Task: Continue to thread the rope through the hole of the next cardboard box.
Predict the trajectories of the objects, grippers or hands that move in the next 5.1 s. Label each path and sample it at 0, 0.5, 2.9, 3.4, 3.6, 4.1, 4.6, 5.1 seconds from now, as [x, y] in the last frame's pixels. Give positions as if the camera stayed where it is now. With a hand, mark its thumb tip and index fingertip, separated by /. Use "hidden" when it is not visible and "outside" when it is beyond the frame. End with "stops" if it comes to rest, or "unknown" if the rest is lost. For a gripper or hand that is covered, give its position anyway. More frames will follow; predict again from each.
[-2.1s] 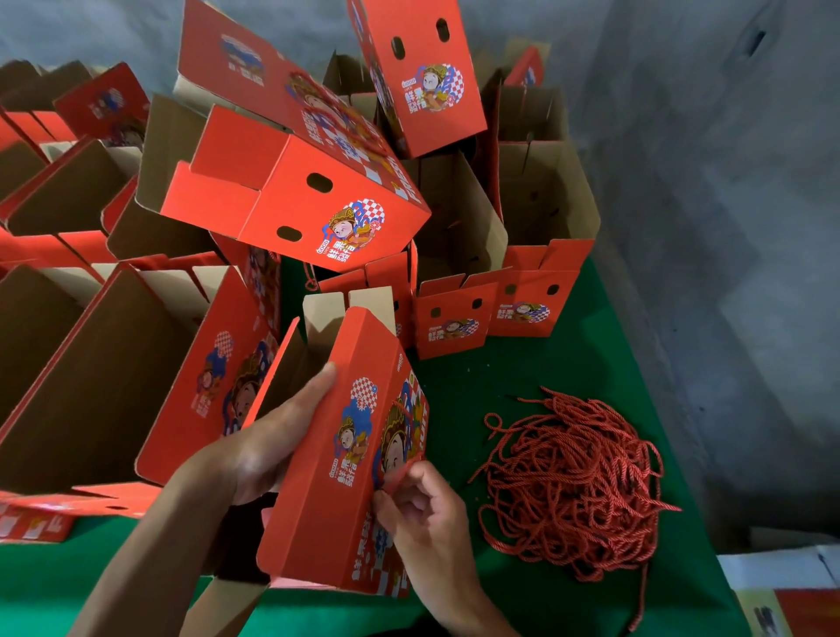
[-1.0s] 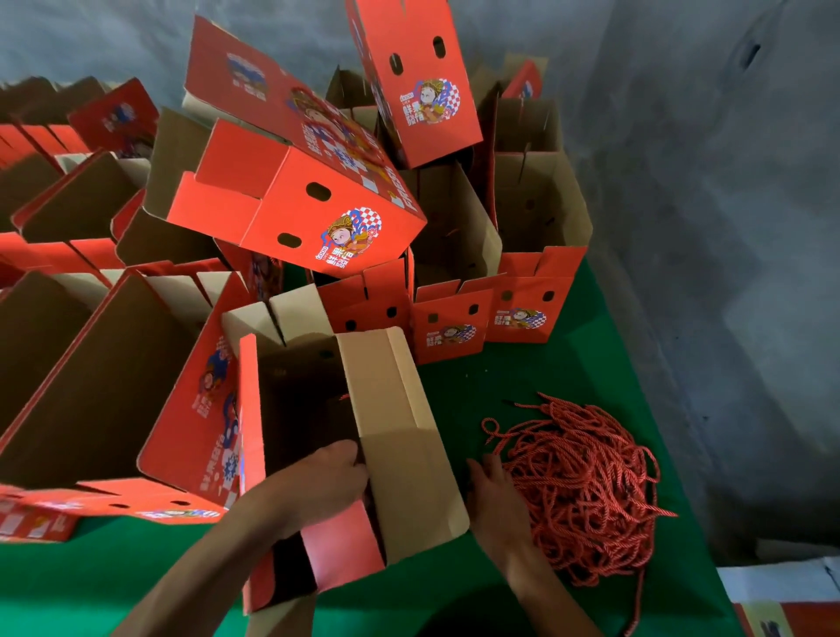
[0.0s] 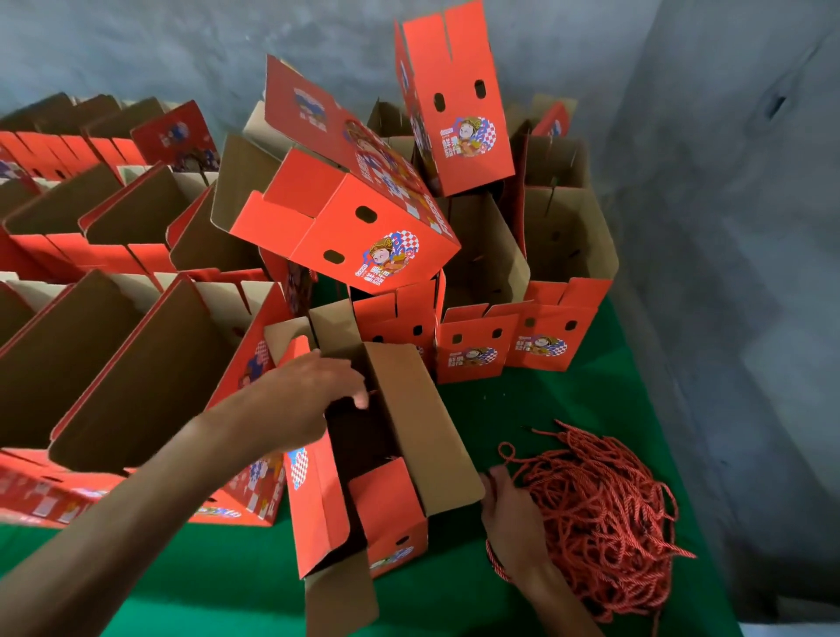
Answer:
red cardboard gift box: [367, 460] [405, 452] [395, 459] [377, 467] [383, 452] [377, 448] [380, 452] [394, 448]
short red rope: hidden hidden [468, 513] [476, 509] [472, 485] [436, 486] [434, 488] [455, 432]
left hand: [309, 410]/[369, 401] [391, 445]/[381, 418] [415, 370]/[437, 388] [420, 445]/[418, 454] [410, 427]/[415, 438] [391, 412]/[395, 431] [394, 413]/[405, 445] [391, 407]/[422, 431]
right hand: [482, 479]/[485, 487] [524, 460]/[508, 481] [502, 490]/[506, 497] [512, 474]/[510, 484] [488, 462]/[483, 463] [434, 492]/[426, 486] [436, 492]/[427, 493] [455, 473]/[445, 486]

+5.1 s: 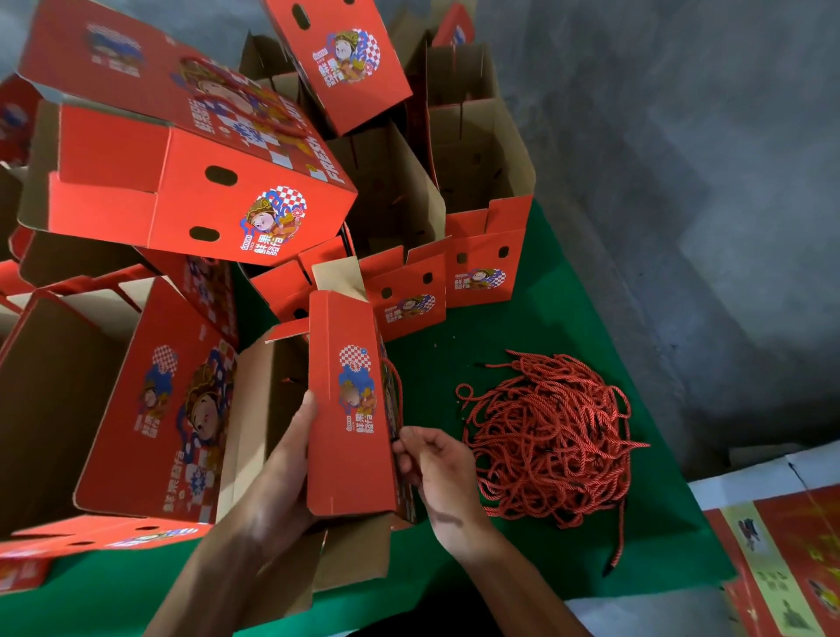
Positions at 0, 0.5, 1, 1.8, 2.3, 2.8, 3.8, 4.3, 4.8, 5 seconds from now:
red cardboard gift box: [328, 427] [394, 449] [408, 455] [415, 455] [413, 480] [414, 468] [561, 475] [586, 353] [552, 261] [546, 239]
short red rope: [398, 391] [452, 391] [461, 397] hidden hidden hidden hidden hidden hidden hidden
left hand: [313, 387]/[359, 400] [416, 404]/[448, 410] [480, 466]/[486, 445] [471, 473]/[473, 459] [430, 518]/[428, 485] [380, 527]/[378, 543] outside [637, 492]/[629, 458] [570, 359]/[560, 311] [560, 325]/[554, 282]
right hand: [404, 433]/[398, 448] [474, 430]/[474, 449] [492, 437]/[487, 458] [540, 486]/[527, 477] outside/[461, 600] [470, 618]/[448, 570] outside/[588, 614] [607, 466]/[632, 423] [550, 354]/[571, 318] [543, 333]/[557, 297]

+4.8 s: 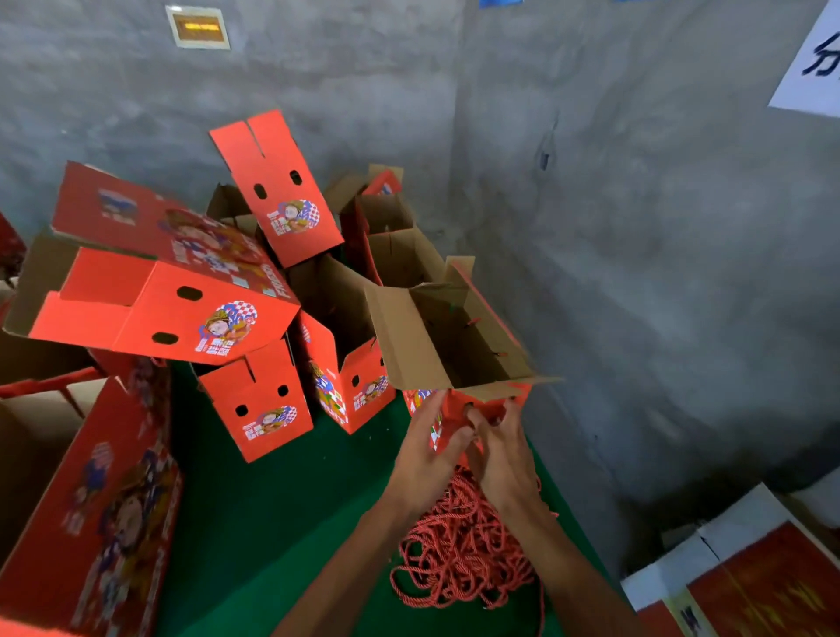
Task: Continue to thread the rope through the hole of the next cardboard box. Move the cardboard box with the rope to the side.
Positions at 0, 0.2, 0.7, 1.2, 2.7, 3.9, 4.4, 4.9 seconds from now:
red cardboard gift box: [453, 355] [450, 339] [433, 319] [434, 328] stops
red cardboard gift box: [79, 506] [79, 506] [79, 506] [79, 506] [217, 557] [230, 565] [223, 563] [216, 558]
short red rope: hidden hidden hidden hidden [396, 488] [316, 479] [380, 490] [318, 490]
left hand: [467, 428]/[454, 390] [460, 403]/[451, 369] [436, 363]/[417, 335] [338, 400]/[329, 386] [284, 462]/[287, 450] [274, 464]/[276, 471] [256, 401]/[290, 455] [279, 483]/[284, 488]
right hand: [458, 430]/[474, 400] [454, 413]/[464, 383] [439, 381]/[436, 354] [418, 456]/[419, 439] [397, 477]/[402, 483] [313, 473]/[311, 494] [301, 476]/[304, 496] [314, 481]/[322, 491]

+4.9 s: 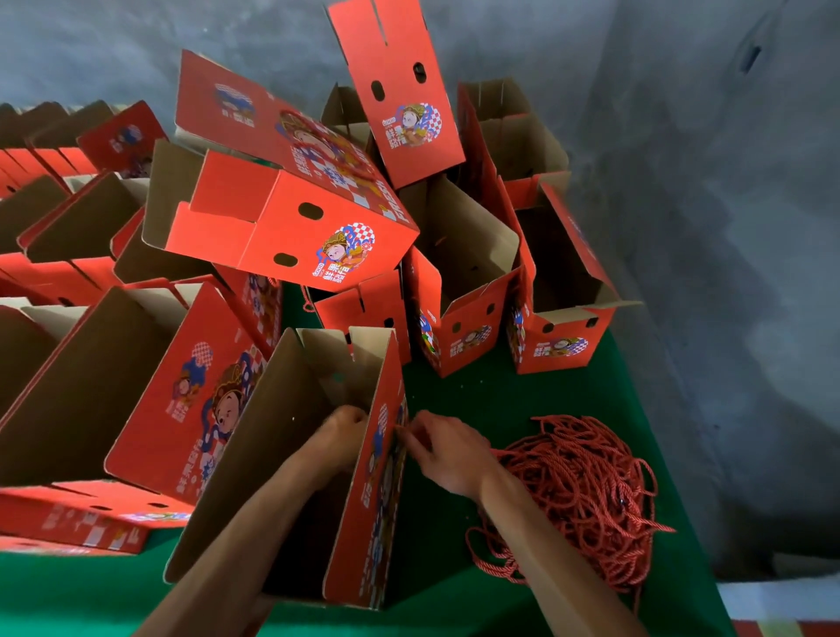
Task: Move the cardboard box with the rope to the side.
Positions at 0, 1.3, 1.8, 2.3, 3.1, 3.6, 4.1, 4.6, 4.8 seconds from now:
red cardboard gift box: [308, 466] [295, 450] [290, 452] [285, 455] [288, 454] [288, 459] [355, 439] [387, 407] [346, 418]
short red rope: [404, 428] [418, 470] [398, 449] [364, 477] [384, 480] [390, 485] hidden hidden hidden
right hand: [403, 431]/[410, 440] [432, 436]/[438, 429] [389, 438]/[389, 442] [356, 487]/[355, 484] [428, 467]/[431, 468] [463, 460]/[475, 475] [463, 442]/[460, 462] [529, 428]/[528, 433] [497, 429]/[494, 435]

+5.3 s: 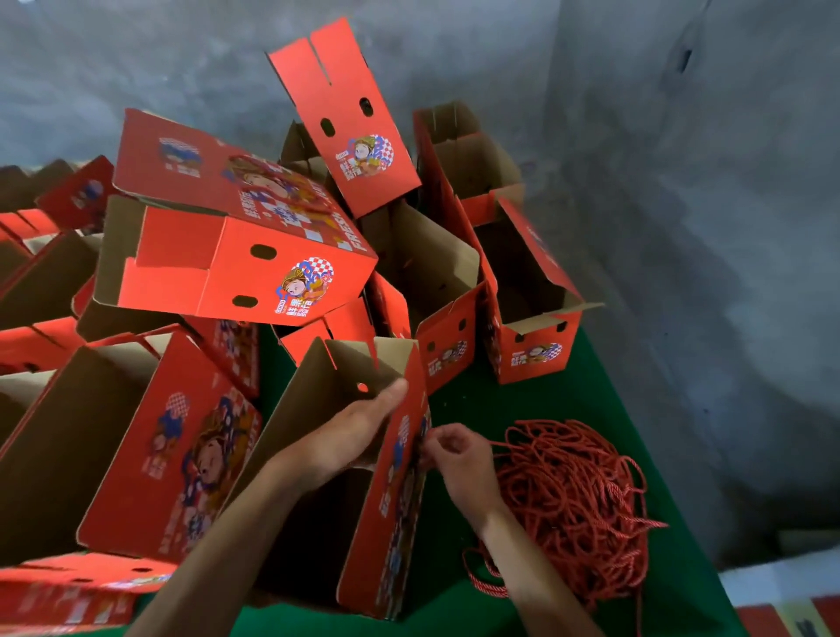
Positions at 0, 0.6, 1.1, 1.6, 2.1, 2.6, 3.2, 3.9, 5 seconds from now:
red cardboard gift box: [335, 473] [326, 475] [326, 472] [300, 468] [290, 476] [294, 476] [302, 474] [303, 479] [428, 441]
short red rope: [496, 445] [453, 441] [434, 435] [439, 470] [436, 470] [396, 456] [402, 450] [398, 467] hidden
left hand: [409, 383]/[426, 412] [381, 436]/[383, 438] [409, 465]/[418, 447] [375, 443]/[375, 444] [333, 435]/[360, 461] [340, 437]/[368, 461] [364, 470]/[381, 502] [374, 512]/[363, 494] [492, 461]/[501, 471]
right hand: [424, 440]/[425, 449] [462, 455]/[479, 427] [451, 403]/[441, 415] [445, 525]/[455, 540] [426, 537]/[426, 546] [385, 493]/[384, 496] [393, 495]/[395, 501] [382, 510]/[382, 526] [497, 520]/[506, 472]

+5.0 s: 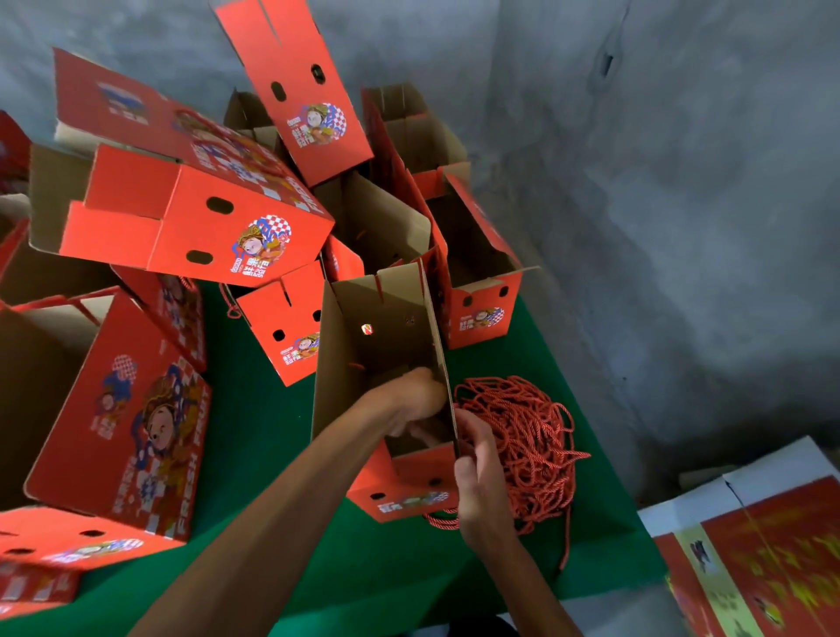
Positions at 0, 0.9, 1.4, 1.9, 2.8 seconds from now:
red cardboard gift box: [387, 387] [407, 360] [412, 358] [418, 369] [448, 161]
left hand: [445, 403]/[453, 412] [494, 364]/[467, 319] [481, 328]/[465, 294] [400, 294]/[372, 256] outside/[442, 54]

